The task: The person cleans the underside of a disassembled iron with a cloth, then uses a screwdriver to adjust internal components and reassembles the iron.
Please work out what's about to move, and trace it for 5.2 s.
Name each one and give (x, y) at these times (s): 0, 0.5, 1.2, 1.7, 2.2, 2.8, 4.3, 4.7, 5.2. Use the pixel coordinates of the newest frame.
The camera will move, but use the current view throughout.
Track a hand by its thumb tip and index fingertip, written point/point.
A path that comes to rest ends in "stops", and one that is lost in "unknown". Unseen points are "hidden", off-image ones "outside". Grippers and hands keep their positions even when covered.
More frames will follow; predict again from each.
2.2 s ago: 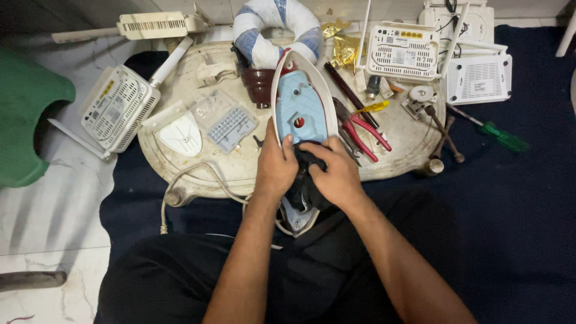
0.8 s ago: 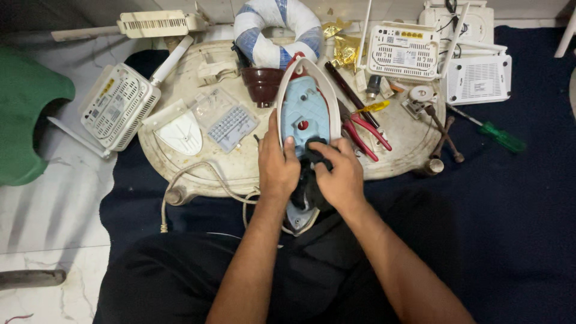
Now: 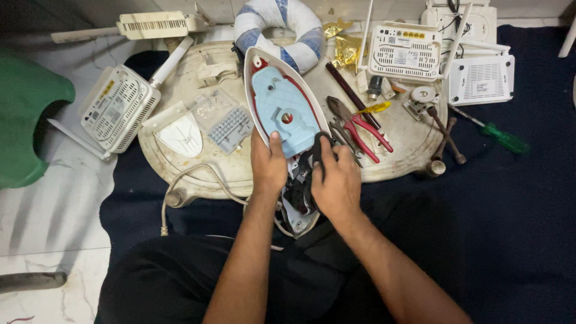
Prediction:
white and red iron housing: (284, 108) (279, 108) (258, 117) stops
grey metal iron soleplate: (300, 214) (300, 214) (300, 214) (302, 191) (300, 191) (302, 190) (300, 194) (299, 193) (293, 197)
black cloth: (306, 176) (304, 175) (352, 174) (347, 178) (351, 185) (341, 198) (340, 187) (336, 188) (347, 171)
left hand: (274, 132)/(267, 116) (270, 132)/(263, 116) (269, 137)/(257, 126) (300, 194)/(279, 163) (296, 197)/(282, 160) (294, 197)/(283, 158) (299, 198)/(283, 161) (281, 190)/(285, 162) (279, 190)/(286, 161)
right hand: (317, 167)/(322, 138) (313, 168)/(310, 147) (360, 154)/(361, 138) (307, 195)/(309, 186) (308, 199)/(309, 192) (313, 207)/(312, 199) (318, 170)/(312, 161) (319, 165)/(314, 151) (304, 176)/(299, 163)

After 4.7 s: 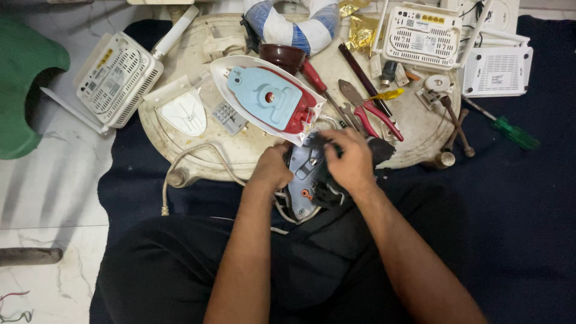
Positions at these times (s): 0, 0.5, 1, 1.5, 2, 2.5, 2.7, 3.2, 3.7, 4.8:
grey metal iron soleplate: (306, 176) (301, 179) (300, 190) (303, 197) (308, 173) (311, 171) (310, 170) (310, 167) (311, 169) (314, 174)
black cloth: (344, 173) (355, 155) (348, 150) (346, 150) (338, 165) (338, 170) (349, 163) (350, 169) (344, 173) (387, 145)
left hand: (285, 173)/(290, 145) (284, 173)/(292, 143) (296, 188)/(287, 141) (299, 185)/(290, 140) (298, 184)/(290, 141) (309, 182)/(287, 140) (307, 178)/(284, 141) (305, 172)/(286, 139) (304, 173)/(285, 138) (317, 163)/(284, 142)
right hand: (327, 148)/(323, 134) (311, 159)/(306, 146) (301, 181)/(299, 169) (306, 176)/(300, 159) (343, 142)/(343, 118) (349, 150)/(346, 140) (329, 171)/(328, 161) (323, 189)/(318, 182) (318, 205)/(314, 193) (346, 149)/(338, 141)

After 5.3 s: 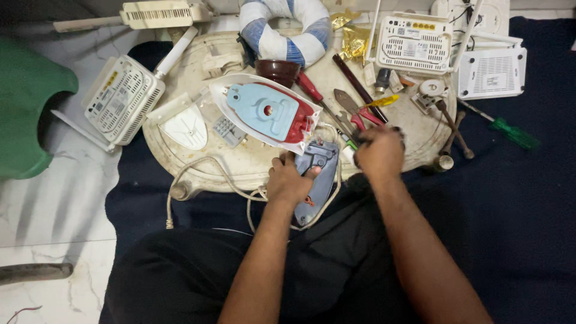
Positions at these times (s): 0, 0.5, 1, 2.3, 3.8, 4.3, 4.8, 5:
white and red iron housing: (265, 111) (264, 113) (304, 101) (324, 151) (327, 146) (333, 144) (333, 134) (332, 132)
grey metal iron soleplate: (316, 180) (310, 181) (310, 181) (296, 174) (289, 136) (289, 140) (298, 138) (296, 138)
black cloth: (373, 153) (389, 143) (381, 143) stops
left hand: (319, 171)/(286, 152) (282, 132)/(282, 126) (305, 145)/(298, 132) (288, 154)/(289, 124) (290, 147)/(279, 144) (301, 145)/(291, 139) (305, 151)/(298, 135) (304, 153)/(301, 135)
right hand: (362, 144)/(358, 135) (347, 129)/(351, 119) (379, 110)/(344, 116) (342, 124)/(330, 118) (359, 130)/(345, 112) (358, 120)/(357, 113) (358, 115)/(359, 104) (358, 115)/(355, 102)

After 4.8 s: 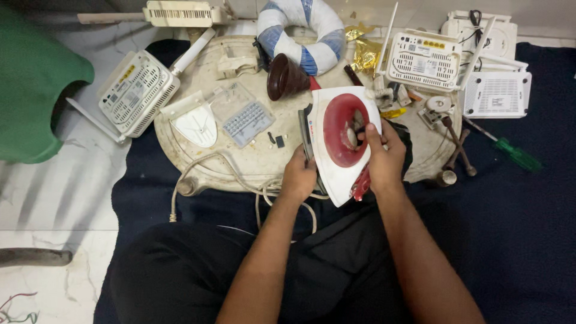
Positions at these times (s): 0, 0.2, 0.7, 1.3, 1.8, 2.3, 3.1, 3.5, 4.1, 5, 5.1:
white and red iron housing: (343, 142) (343, 140) (349, 130) (371, 126) (378, 134) (333, 98) (324, 104) (326, 105) (338, 111) (328, 108) (325, 106)
grey metal iron soleplate: (307, 144) (305, 144) (311, 141) (335, 132) (348, 141) (325, 150) (325, 158) (328, 159) (334, 164) (327, 163) (327, 161)
left hand: (313, 157)/(306, 142) (312, 159)/(309, 142) (315, 160)/(312, 137) (342, 174)/(334, 142) (337, 160)/(336, 142) (329, 143)/(299, 119) (327, 145)/(300, 130) (326, 140)/(301, 116) (336, 148)/(297, 119) (317, 138)/(292, 115) (327, 141)/(292, 113)
right hand: (369, 125)/(370, 114) (368, 125)/(365, 113) (385, 121)/(372, 113) (388, 122)/(372, 116) (381, 126)/(357, 119) (368, 127)/(340, 124) (358, 128)/(337, 122) (366, 122)/(337, 124) (378, 127)/(350, 129) (370, 122)/(333, 123) (365, 125)/(334, 124)

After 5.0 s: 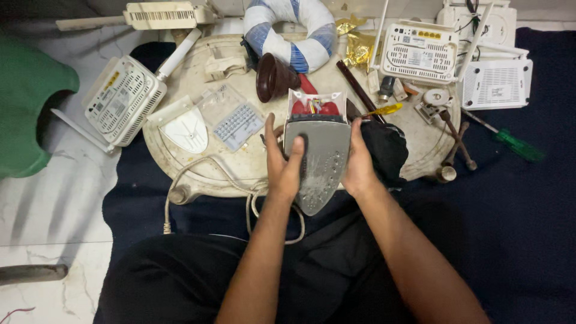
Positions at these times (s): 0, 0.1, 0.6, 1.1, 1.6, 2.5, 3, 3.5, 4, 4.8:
white and red iron housing: (317, 107) (313, 106) (308, 110) (312, 112) (317, 145) (318, 151) (322, 150) (329, 150) (337, 152) (337, 150)
grey metal iron soleplate: (318, 164) (317, 162) (316, 165) (320, 168) (300, 164) (292, 173) (294, 175) (303, 176) (308, 177) (309, 179)
left hand: (305, 139)/(280, 116) (316, 143)/(279, 114) (312, 142)/(280, 128) (331, 153)/(301, 119) (311, 150)/(271, 124) (281, 138)/(283, 124) (283, 135)/(278, 116) (302, 142)/(287, 116) (314, 150)/(299, 119) (317, 154)/(299, 123)
right hand: (361, 120)/(323, 122) (356, 122)/(324, 123) (351, 125)/(324, 128) (341, 130)/(333, 118) (316, 146)/(314, 128) (337, 132)/(348, 107) (339, 133)/(351, 105) (348, 130)/(354, 105) (358, 129)/(358, 104) (356, 129)/(352, 103)

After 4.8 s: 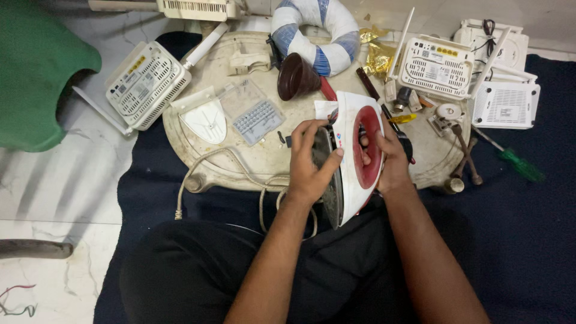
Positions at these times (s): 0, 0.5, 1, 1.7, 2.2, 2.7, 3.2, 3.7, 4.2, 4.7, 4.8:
white and red iron housing: (357, 153) (352, 155) (347, 164) (359, 171) (364, 174) (364, 175) (361, 177) (364, 184) (363, 188) (355, 191) (355, 191)
grey metal iron soleplate: (329, 178) (323, 181) (324, 186) (337, 185) (339, 189) (340, 191) (334, 187) (326, 186) (329, 180) (326, 167) (326, 167)
left hand: (340, 155)/(325, 124) (332, 150)/(320, 125) (333, 153)/(314, 130) (348, 166)/(337, 137) (353, 172)/(348, 145) (359, 179)/(349, 151) (338, 173)/(335, 151) (327, 165)/(326, 138) (320, 155)/(323, 145) (319, 150)/(324, 142) (319, 150)/(323, 144)
right hand: (377, 135)/(373, 110) (374, 137)/(370, 116) (364, 137)/(358, 141) (367, 137)/(390, 117) (364, 143)/(369, 122) (371, 143)/(370, 127) (357, 136)/(368, 123) (351, 145)/(345, 138) (350, 147)/(346, 140) (344, 146)/(343, 139) (349, 143)/(349, 136)

